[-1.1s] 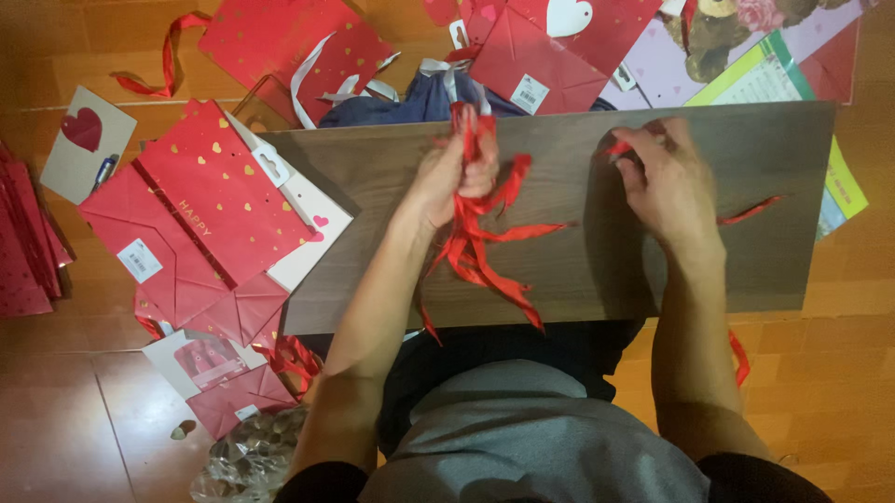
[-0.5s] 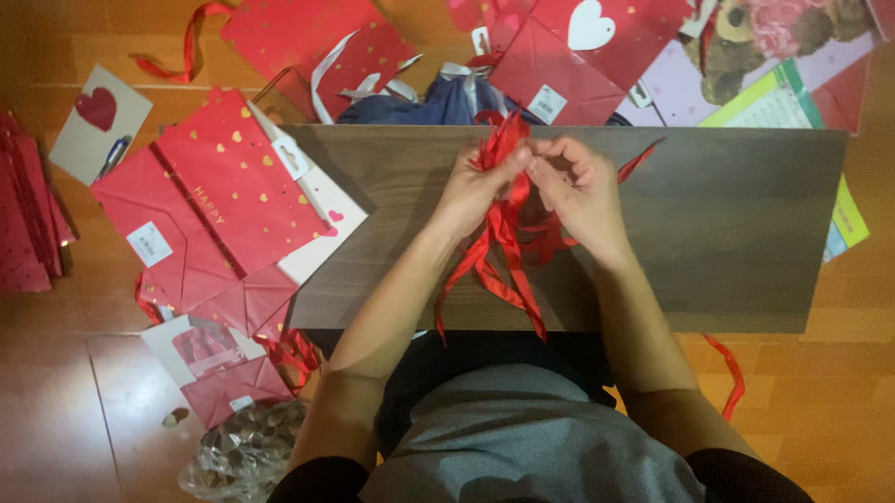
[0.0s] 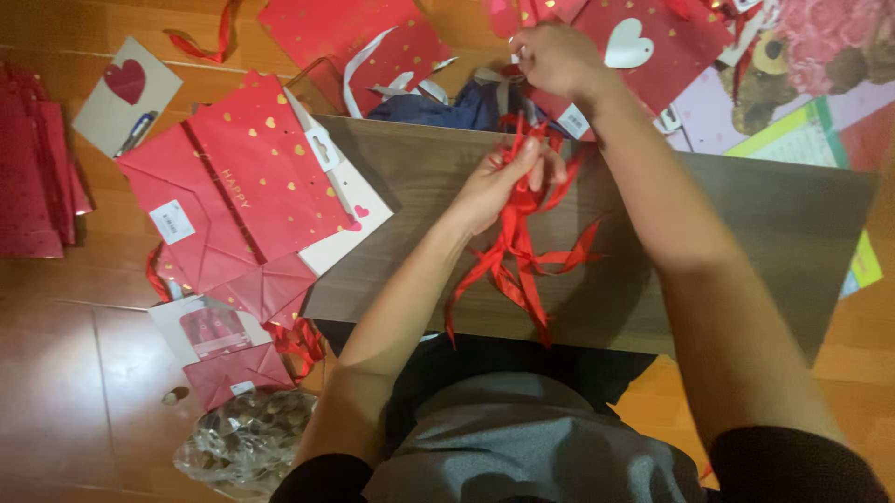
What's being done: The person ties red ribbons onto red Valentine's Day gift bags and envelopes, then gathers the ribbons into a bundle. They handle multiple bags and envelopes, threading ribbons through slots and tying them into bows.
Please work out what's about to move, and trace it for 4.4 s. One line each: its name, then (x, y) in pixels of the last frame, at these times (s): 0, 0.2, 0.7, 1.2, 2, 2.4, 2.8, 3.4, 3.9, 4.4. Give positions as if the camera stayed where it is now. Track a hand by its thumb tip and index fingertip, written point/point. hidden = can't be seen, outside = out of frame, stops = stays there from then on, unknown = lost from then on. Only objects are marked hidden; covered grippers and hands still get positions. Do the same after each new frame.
bundle of red ribbons: (519, 224) (518, 220) (509, 214) (517, 223) (500, 219) (506, 239) (517, 240) (517, 231) (524, 225) (505, 220)
white ribbon: hidden hidden (550, 57) (558, 94) (511, 234) (492, 257) (513, 253) (520, 246) (539, 256) (546, 218)
red ribbon: (530, 70) (531, 70) (534, 69) (545, 90) hidden hidden hidden hidden hidden hidden
left hand: (529, 142)/(529, 187) (537, 138)/(533, 180) (496, 117)/(513, 133) (521, 132)/(539, 146) (475, 113)/(495, 118) (514, 156)/(522, 179) (556, 185)/(557, 206) (546, 162)/(550, 186) (543, 158)/(553, 135) (508, 129)/(522, 136)
right hand: (521, 55)/(513, 52) (522, 83)/(505, 62) (555, 46)/(557, 40) (579, 83)/(585, 73) (544, 303)/(552, 291) (575, 201)/(561, 186) (583, 164)/(557, 184) (610, 145)/(580, 139) (555, 144)/(555, 122) (531, 28)/(528, 27)

